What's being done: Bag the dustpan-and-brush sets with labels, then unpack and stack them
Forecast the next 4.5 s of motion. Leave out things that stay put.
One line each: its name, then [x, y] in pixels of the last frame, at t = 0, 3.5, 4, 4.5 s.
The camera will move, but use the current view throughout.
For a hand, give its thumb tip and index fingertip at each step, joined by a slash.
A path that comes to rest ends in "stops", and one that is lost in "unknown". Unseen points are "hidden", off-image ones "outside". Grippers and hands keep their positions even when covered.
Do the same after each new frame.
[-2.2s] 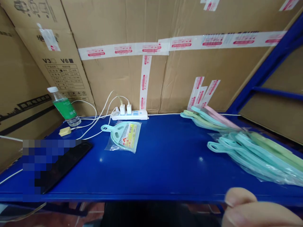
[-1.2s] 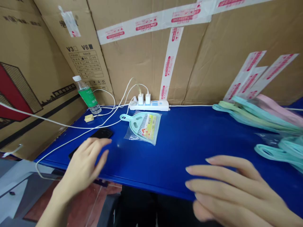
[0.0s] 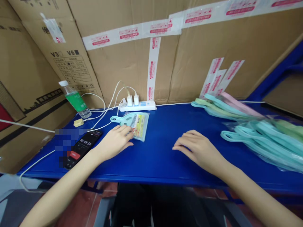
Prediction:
stack of bagged blue and green dustpans: [270, 142] [178, 142] [177, 143] [180, 144]
stack of pink, blue and green dustpans: [223, 107] [223, 107] [199, 107] [179, 108]
left hand: [130, 141]/[131, 138] [146, 144]/[149, 130] [147, 142]/[150, 130] [146, 140]/[148, 128]

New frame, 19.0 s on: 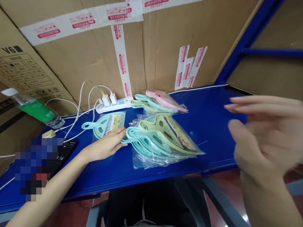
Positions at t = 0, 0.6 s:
left hand: [127, 142]/[131, 138] [145, 143]/[149, 139]
right hand: [218, 115]/[215, 101] [217, 135]/[203, 128]

